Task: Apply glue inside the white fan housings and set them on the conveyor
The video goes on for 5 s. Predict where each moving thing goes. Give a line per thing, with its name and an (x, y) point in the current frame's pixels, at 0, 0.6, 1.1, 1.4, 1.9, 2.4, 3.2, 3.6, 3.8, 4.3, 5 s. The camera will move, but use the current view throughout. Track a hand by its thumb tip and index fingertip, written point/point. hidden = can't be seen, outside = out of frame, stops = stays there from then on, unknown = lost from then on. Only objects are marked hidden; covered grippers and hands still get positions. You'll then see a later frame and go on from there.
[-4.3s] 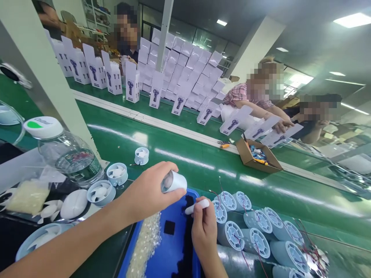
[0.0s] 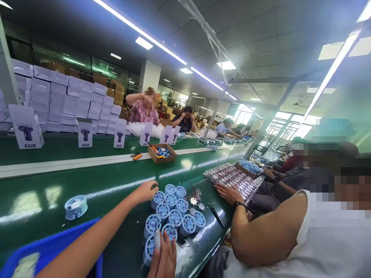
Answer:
white glue pen: (157, 241) (75, 255) (56, 264) (61, 262) (68, 263) outside (62, 274) (92, 248) (89, 248) outside (97, 214)
pale blue-white fan housing: (158, 199) (155, 209) stops
pale blue-white fan housing: (76, 207) (75, 197) (22, 201) (22, 199) (13, 203) (21, 200) (28, 200) (32, 197) (34, 197) (39, 191) (69, 191)
left hand: (156, 188)/(157, 188) (86, 200)/(86, 188) (53, 193)/(50, 188) (56, 192)/(54, 187) (48, 195)/(49, 187) (48, 198)/(51, 187) (50, 198)/(53, 188) (51, 197)/(53, 187) (52, 194)/(45, 187) (48, 179)/(48, 186) (72, 181)/(71, 189)
right hand: (159, 251)/(158, 236) (72, 252)/(77, 252) (56, 259)/(57, 262) (62, 260)/(62, 259) (70, 259)/(66, 258) outside (61, 275)/(60, 274) (93, 248)/(95, 242) (89, 249)/(89, 246) outside (96, 219)/(101, 211)

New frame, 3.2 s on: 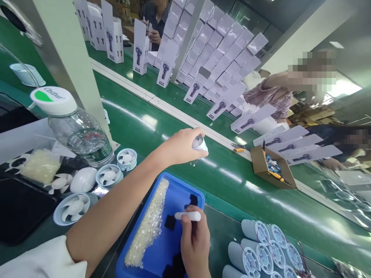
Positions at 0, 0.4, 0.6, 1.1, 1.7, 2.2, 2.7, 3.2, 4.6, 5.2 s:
white glue pen: (188, 216) (205, 214) (204, 213) (186, 226) (253, 219) (224, 203) (210, 200) (199, 197) (200, 204) (200, 205)
pale blue-white fan housing: (200, 145) (201, 144) (202, 145) (213, 145) (239, 167) (236, 167) (251, 203) (209, 168) stops
pale blue-white fan housing: hidden hidden hidden hidden hidden hidden hidden (187, 150) (205, 138) (207, 138)
left hand: (208, 154)/(205, 141) (210, 154)/(204, 139) (211, 151)/(200, 136) (216, 135)/(210, 140) (243, 156)/(231, 162) (249, 156)/(228, 164) (266, 172)/(233, 188) (187, 157)/(186, 146) (205, 125)/(193, 131) (207, 128)/(195, 131)
right hand: (188, 217)/(186, 213) (207, 217)/(206, 210) (205, 214)/(203, 209) (187, 230)/(186, 224) (257, 229)/(253, 216) (227, 210)/(217, 199) unknown

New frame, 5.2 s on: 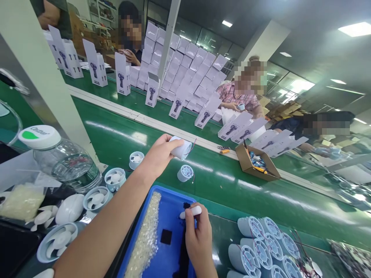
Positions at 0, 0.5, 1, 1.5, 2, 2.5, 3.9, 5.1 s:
white glue pen: (191, 212) (184, 223) (218, 208) (196, 203) (209, 205) (194, 215) (189, 216) (213, 211)
pale blue-white fan housing: (181, 148) (189, 159) (201, 170) (205, 179) (219, 180) (217, 195) stops
pale blue-white fan housing: (137, 160) (137, 160) (137, 160) (137, 160) (137, 160) (137, 160) (178, 152) (206, 180)
left hand: (183, 139)/(174, 143) (193, 150)/(187, 154) (206, 162)/(195, 166) (211, 160)/(195, 171) (220, 173)/(207, 175) (182, 185)/(183, 170) (186, 152)/(180, 146) (206, 172)/(197, 174)
right hand: (189, 210)/(187, 212) (185, 224)/(183, 220) (221, 213)/(222, 208) (195, 208)/(187, 200) (202, 208)/(197, 194) (193, 214)/(194, 212) (188, 212)/(188, 216) (213, 215)/(212, 205)

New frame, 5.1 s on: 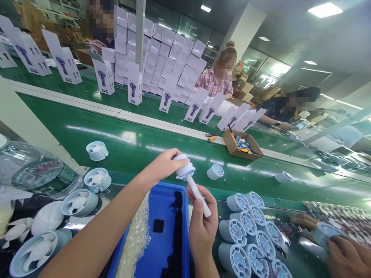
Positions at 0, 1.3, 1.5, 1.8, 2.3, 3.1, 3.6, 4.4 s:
white glue pen: (198, 195) (170, 202) (167, 210) (163, 213) (177, 203) (180, 208) (196, 199) (193, 193)
pale blue-white fan housing: (184, 166) (156, 158) (152, 154) (189, 170) stops
pale blue-white fan housing: (97, 151) (97, 151) (97, 151) (97, 151) (117, 146) (154, 138) (174, 159) (181, 161)
left hand: (188, 160)/(180, 163) (166, 156)/(159, 150) (163, 150)/(157, 146) (147, 146)/(141, 146) (137, 156)/(139, 152) (157, 128)/(151, 131) (179, 150)/(177, 155) (187, 157)/(179, 162)
right hand: (198, 199)/(197, 190) (171, 201)/(170, 200) (168, 204)/(165, 210) (163, 206)/(162, 214) (175, 201)/(172, 203) (178, 205)/(175, 206) (198, 206)/(198, 199) (194, 199)/(191, 191)

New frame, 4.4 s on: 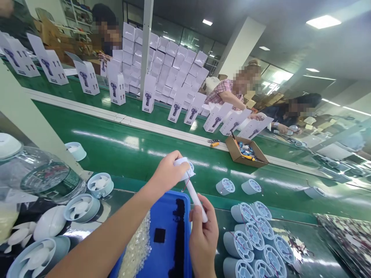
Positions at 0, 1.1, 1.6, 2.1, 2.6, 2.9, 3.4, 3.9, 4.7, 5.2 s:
white glue pen: (196, 200) (186, 202) (167, 215) (171, 217) (186, 211) (184, 209) (167, 226) (195, 204) (197, 206) (190, 201)
pale blue-white fan housing: (184, 168) (175, 164) (154, 168) (197, 181) stops
pale blue-white fan housing: (100, 185) (100, 185) (100, 185) (108, 190) (130, 180) (135, 181) (157, 163) (176, 169) (179, 171) (185, 171)
left hand: (190, 163)/(182, 168) (188, 165)/(174, 156) (161, 170)/(158, 161) (141, 165)/(130, 163) (156, 167)/(146, 174) (159, 174)/(155, 171) (163, 162)/(156, 155) (181, 159)/(177, 164) (187, 164)/(177, 170) (192, 164)/(182, 170)
right hand: (197, 207)/(194, 198) (184, 206)/(185, 196) (167, 214)/(164, 214) (166, 215)/(166, 218) (181, 208)/(182, 215) (179, 207)/(180, 213) (166, 225)/(164, 226) (194, 209)/(195, 201) (198, 211)/(197, 200) (191, 208)/(188, 203)

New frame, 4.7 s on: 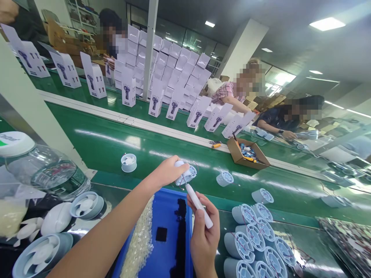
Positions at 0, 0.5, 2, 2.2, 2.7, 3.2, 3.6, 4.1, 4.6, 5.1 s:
white glue pen: (199, 205) (192, 200) (173, 216) (169, 218) stops
pale blue-white fan housing: (129, 162) (129, 162) (129, 162) (150, 160) (156, 163) stops
left hand: (189, 164)/(179, 170) (195, 164)/(185, 170) (177, 181)/(179, 157) (162, 174)/(162, 158) (166, 167)/(165, 160) stops
right hand: (200, 211)/(199, 200) (193, 208)/(189, 203) (175, 213)/(172, 213) (170, 214)/(167, 214) (169, 216)/(168, 219) (169, 215)/(168, 217) (171, 216)/(169, 216) (170, 216)/(168, 216) (169, 217)/(168, 221) (169, 216)/(167, 220)

